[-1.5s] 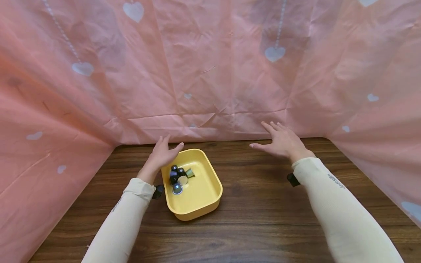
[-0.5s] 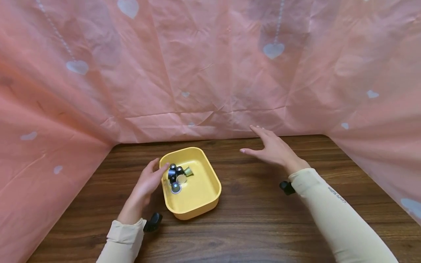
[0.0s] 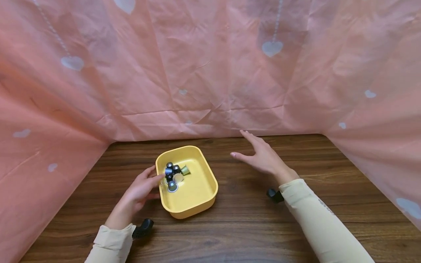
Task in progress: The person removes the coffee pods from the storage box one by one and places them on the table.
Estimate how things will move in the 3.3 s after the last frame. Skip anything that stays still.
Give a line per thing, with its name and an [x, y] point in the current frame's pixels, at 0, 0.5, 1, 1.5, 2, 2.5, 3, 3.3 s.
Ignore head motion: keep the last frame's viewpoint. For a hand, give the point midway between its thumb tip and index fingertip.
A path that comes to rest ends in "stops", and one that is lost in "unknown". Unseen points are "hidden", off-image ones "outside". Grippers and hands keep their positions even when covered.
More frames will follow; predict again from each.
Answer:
left hand: [165, 170] [164, 173] [165, 179] stops
right hand: [239, 142] [234, 145] [232, 147] unknown

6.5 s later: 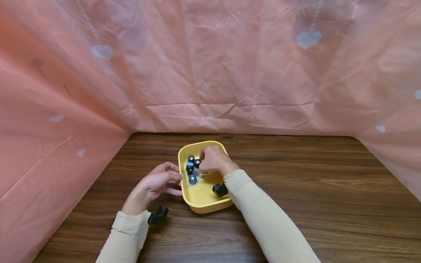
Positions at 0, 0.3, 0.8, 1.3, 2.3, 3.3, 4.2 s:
green coffee pod: hidden hidden hidden hidden [204, 158] [203, 155] [242, 131]
right hand: [207, 165] [210, 165] [208, 165] [205, 164] [204, 161] [203, 158] [241, 132]

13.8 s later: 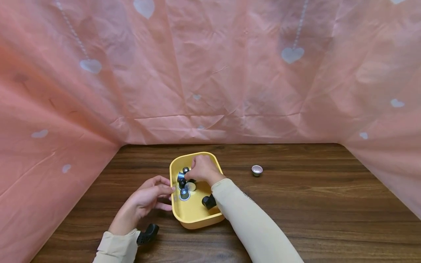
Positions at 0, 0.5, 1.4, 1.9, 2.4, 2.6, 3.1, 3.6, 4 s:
black coffee pod: [192, 178] [192, 176] [192, 172] [192, 172] [191, 170] [192, 167] [190, 156] [190, 153] [189, 149]
right hand: [194, 175] [198, 176] [195, 174] [195, 174] [194, 172] [193, 167] [192, 157] [192, 153] [191, 149]

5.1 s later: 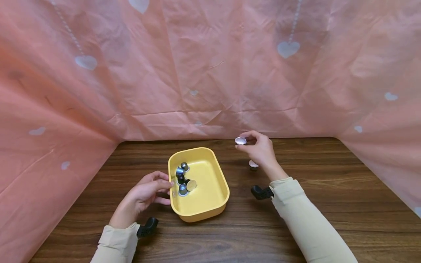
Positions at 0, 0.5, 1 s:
black coffee pod: [241, 142] [257, 147] [270, 148]
right hand: [242, 141] [259, 147] [270, 148]

